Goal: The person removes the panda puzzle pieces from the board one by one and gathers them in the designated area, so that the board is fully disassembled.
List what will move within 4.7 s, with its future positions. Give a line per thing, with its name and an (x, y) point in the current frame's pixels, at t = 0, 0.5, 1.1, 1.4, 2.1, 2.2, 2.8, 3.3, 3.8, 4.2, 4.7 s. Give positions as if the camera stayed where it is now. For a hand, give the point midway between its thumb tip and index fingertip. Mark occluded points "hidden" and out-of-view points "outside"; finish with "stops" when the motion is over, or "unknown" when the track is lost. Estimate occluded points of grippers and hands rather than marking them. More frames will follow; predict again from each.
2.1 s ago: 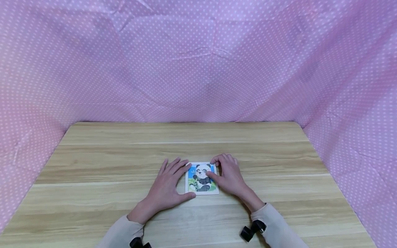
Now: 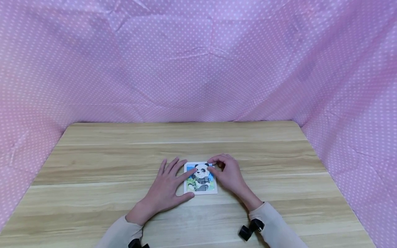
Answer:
puzzle piece with panda ear and blue sky: (208, 167) (208, 168) (208, 169) (208, 168) (209, 166) (210, 166) (214, 162) (226, 159) (239, 158) (245, 157) (248, 158)
right hand: (206, 167) (207, 166) (208, 166) (209, 166) (210, 163) (211, 163) (214, 160) (227, 156) (242, 152) (248, 151) (250, 152)

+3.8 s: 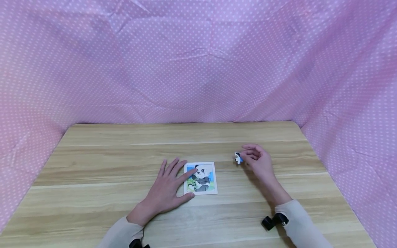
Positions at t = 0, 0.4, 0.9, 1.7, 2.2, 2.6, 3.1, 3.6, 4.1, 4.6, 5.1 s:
puzzle piece with panda ear and blue sky: (239, 158) (245, 158) (248, 158) stops
right hand: (241, 152) (248, 151) (250, 152) (249, 153) (249, 153) (250, 152) (249, 151) (245, 153) (233, 158) (222, 163) (215, 167)

